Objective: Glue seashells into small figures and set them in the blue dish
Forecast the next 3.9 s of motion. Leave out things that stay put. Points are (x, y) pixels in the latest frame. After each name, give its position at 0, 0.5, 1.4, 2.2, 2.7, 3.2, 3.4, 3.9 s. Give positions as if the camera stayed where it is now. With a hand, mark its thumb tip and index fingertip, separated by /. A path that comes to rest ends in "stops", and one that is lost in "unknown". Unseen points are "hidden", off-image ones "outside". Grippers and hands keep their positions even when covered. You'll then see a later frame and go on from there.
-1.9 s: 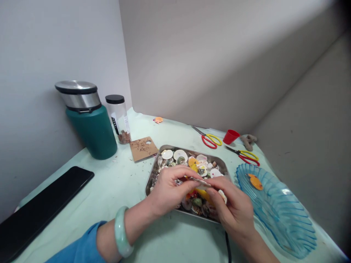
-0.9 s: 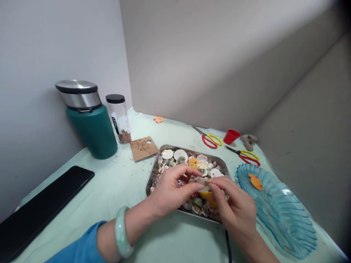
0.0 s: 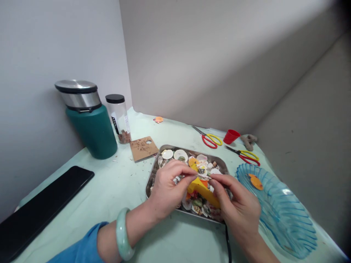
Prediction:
purple-speckled shell figure: (202, 176) (205, 174) (251, 187) (250, 186) (249, 193) (256, 191) (257, 185) (254, 175)
left hand: (194, 175)/(198, 178) (190, 171)/(192, 166) (189, 171)/(192, 170) (189, 173)/(192, 172) stops
right hand: (214, 182)/(211, 180) (219, 177)/(216, 176) (261, 182)/(261, 187) (250, 188)/(254, 189) (252, 197)/(250, 192) (258, 195)/(255, 188) (262, 187)/(258, 177) (252, 179)/(258, 177)

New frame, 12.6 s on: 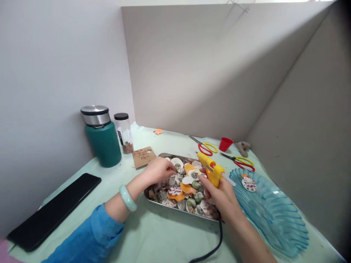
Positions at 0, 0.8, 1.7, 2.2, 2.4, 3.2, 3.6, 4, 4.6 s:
yellow hot glue gun: (212, 169) (215, 168) (225, 168) (219, 175) stops
white shell with red mark: (177, 163) (178, 164) (180, 166) (188, 180) stops
left hand: (173, 172)/(174, 175) (174, 162)/(175, 160) (186, 174)/(186, 163) (196, 179)/(190, 173) (195, 181)/(193, 177) (195, 182)/(192, 175) (196, 176)/(192, 177) stops
right hand: (200, 176)/(200, 173) (200, 174)/(202, 170) (204, 171)/(210, 168) (200, 174)/(206, 172) stops

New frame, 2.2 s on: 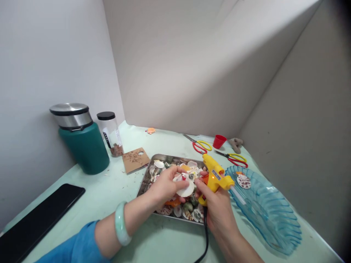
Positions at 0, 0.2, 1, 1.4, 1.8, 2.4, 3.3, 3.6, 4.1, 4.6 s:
white shell with red mark: (184, 186) (184, 187) (184, 186) (186, 187) (186, 186) (186, 187) (184, 184) (185, 186) (180, 180) (177, 174)
left hand: (192, 183)/(186, 176) (192, 185)/(189, 180) (191, 186)/(188, 177) (193, 180)/(188, 181) (192, 179)/(188, 181) (192, 180)/(189, 179) (192, 180)/(192, 178) (192, 179)/(192, 184) (183, 175)/(180, 173) (176, 171)/(174, 168)
right hand: (197, 177)/(203, 174) (194, 178)/(200, 174) (195, 178)/(199, 173) (196, 178)/(200, 174) (195, 178)/(200, 173) (196, 178)/(200, 173) (196, 178)/(201, 173) (195, 179)/(200, 174) (199, 179)/(200, 184) (198, 181)/(208, 199)

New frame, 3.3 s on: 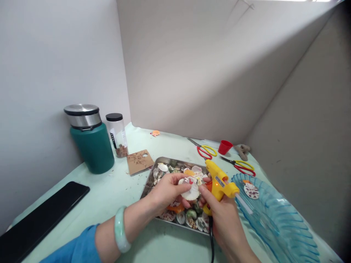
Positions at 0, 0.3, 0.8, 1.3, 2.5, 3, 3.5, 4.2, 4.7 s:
yellow hot glue gun: (220, 182) (220, 182) (218, 180) (216, 183) (215, 183) (212, 184) stops
white shell with red mark: (189, 189) (190, 192) (185, 185) (182, 179) (179, 173) (182, 179) stops
left hand: (197, 186)/(197, 184) (197, 185)/(197, 190) (188, 180)/(185, 178) (181, 175)/(179, 172) (179, 170)/(178, 166) (181, 173)/(177, 171) stops
right hand: (202, 184)/(207, 179) (200, 185)/(205, 180) (205, 185)/(205, 191) (203, 187)/(214, 208) (202, 189)/(214, 208) (200, 189)/(210, 207) (199, 191)/(201, 197) (200, 192)/(202, 198) (200, 191)/(200, 186)

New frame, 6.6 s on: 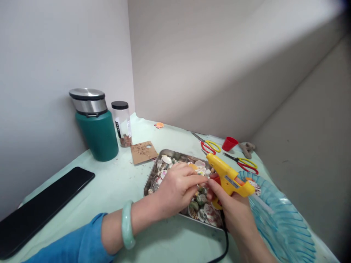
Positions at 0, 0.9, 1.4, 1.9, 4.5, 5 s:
yellow hot glue gun: (228, 178) (228, 182) (231, 182) (231, 184) (247, 184) hidden
left hand: (199, 180)/(208, 181) outside/(211, 253) outside outside outside outside
right hand: (209, 178)/(211, 178) (206, 189)/(206, 184) (210, 191)/(211, 186) (210, 199)/(213, 192) (225, 204)/(225, 196) unknown

